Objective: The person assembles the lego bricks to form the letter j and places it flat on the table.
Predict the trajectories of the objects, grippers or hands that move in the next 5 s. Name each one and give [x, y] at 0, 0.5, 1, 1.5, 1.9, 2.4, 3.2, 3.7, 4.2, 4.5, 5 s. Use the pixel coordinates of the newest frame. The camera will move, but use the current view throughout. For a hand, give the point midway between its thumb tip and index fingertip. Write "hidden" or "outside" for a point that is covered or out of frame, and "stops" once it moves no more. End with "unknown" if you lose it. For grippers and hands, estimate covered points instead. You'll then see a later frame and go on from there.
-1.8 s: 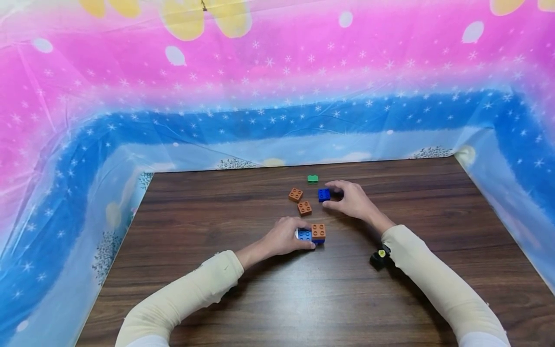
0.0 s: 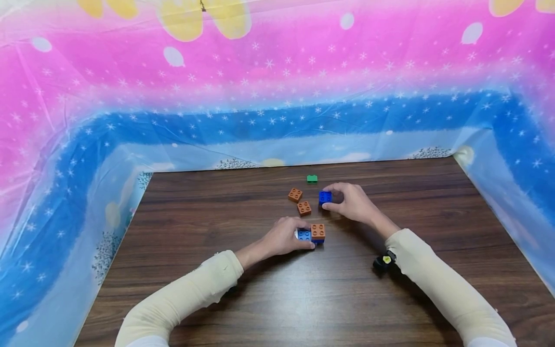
dark blue square lego brick: [325, 198] [324, 202] [323, 207] [322, 216] [321, 223] [319, 225] stops
right hand: [316, 196] [314, 201] [313, 206] [311, 215] [310, 221] stops

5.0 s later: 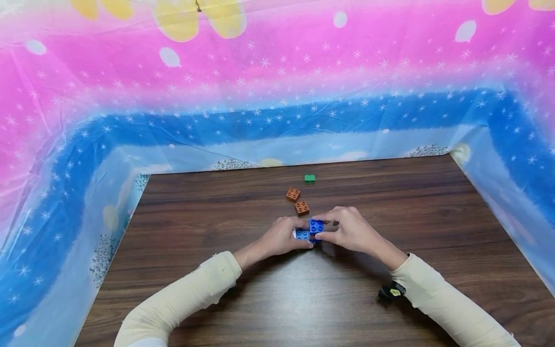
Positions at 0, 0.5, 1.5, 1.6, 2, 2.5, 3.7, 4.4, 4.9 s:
right hand: [307, 225] [307, 225] [306, 227] [307, 227] [307, 225] [319, 213] [307, 200] [297, 203] [294, 205]

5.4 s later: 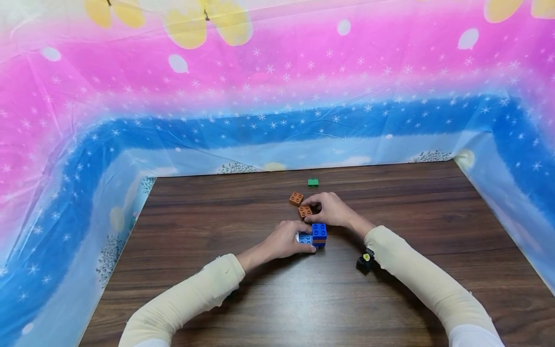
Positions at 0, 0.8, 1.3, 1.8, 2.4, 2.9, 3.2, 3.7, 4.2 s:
orange square lego brick: [305, 212] [310, 209] [316, 206] [318, 204] [320, 208] [320, 216] [320, 220] [320, 224] [321, 226]
right hand: [296, 210] [300, 207] [306, 205] [308, 203] [311, 207] [311, 216] [310, 219] [311, 223] [311, 225]

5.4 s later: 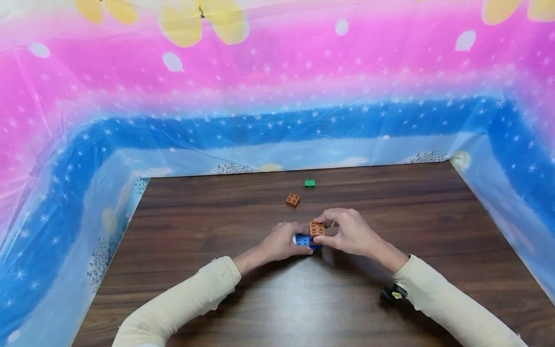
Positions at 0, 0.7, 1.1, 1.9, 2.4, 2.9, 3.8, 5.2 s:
right hand: [308, 229] [308, 229] [307, 228] [320, 221] [318, 210] [309, 204] [293, 198] [286, 199]

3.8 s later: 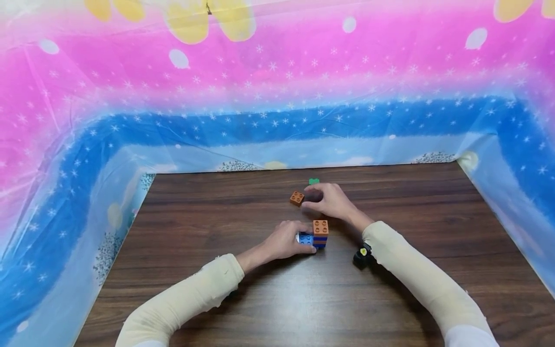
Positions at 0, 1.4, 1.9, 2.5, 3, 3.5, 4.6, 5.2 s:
orange square lego brick: [297, 199] [297, 199] [304, 200] [312, 197] [316, 196] [320, 198] [321, 218] [321, 222]
right hand: [297, 196] [290, 197] [295, 197] [304, 195] [308, 195] [311, 197] [312, 216] [312, 220]

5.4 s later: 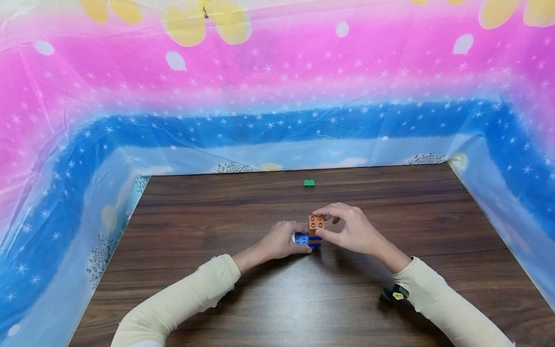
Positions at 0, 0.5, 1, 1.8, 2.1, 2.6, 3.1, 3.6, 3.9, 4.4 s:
left hand: [306, 237] [306, 237] [307, 237] [307, 237] [307, 237] [306, 237] [306, 237] [292, 236] [288, 235] [286, 234]

